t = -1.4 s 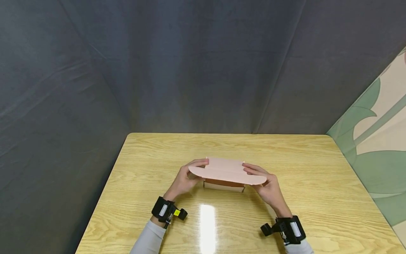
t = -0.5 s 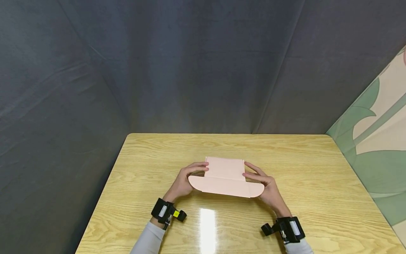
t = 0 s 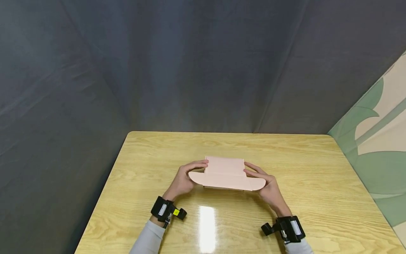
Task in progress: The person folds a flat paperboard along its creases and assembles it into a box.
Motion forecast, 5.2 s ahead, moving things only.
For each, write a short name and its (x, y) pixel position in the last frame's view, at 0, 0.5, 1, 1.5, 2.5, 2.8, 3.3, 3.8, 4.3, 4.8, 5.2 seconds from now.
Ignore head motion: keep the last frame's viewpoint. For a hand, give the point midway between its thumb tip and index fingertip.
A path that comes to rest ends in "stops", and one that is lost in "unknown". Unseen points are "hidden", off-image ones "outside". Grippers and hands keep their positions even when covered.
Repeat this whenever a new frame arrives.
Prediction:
left hand: (207, 175) (210, 168) (209, 163) (212, 167) (213, 169) (213, 170) (213, 169) (214, 170) (214, 170) (202, 158) (204, 155)
right hand: (251, 178) (245, 177) (244, 175) (246, 174) (246, 172) (246, 172) (246, 171) (245, 172) (245, 173) (262, 158) (260, 158)

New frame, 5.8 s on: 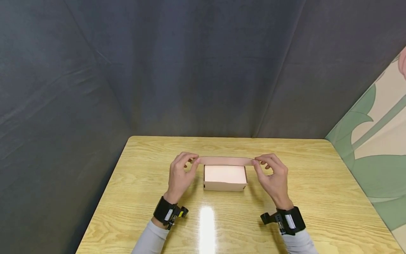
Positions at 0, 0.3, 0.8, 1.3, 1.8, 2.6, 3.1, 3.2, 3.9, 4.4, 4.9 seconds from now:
left hand: (204, 159) (204, 160) (203, 162) (203, 163) (205, 164) (209, 164) (210, 166) (210, 166) (210, 171) (210, 173) (210, 176)
right hand: (259, 162) (259, 162) (260, 165) (259, 165) (254, 164) (251, 166) (251, 168) (251, 169) (251, 175) (250, 177) (249, 179)

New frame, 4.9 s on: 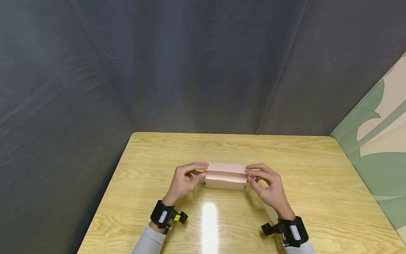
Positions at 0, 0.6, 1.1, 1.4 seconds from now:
right hand: (251, 176) (252, 172) (253, 168) (253, 168)

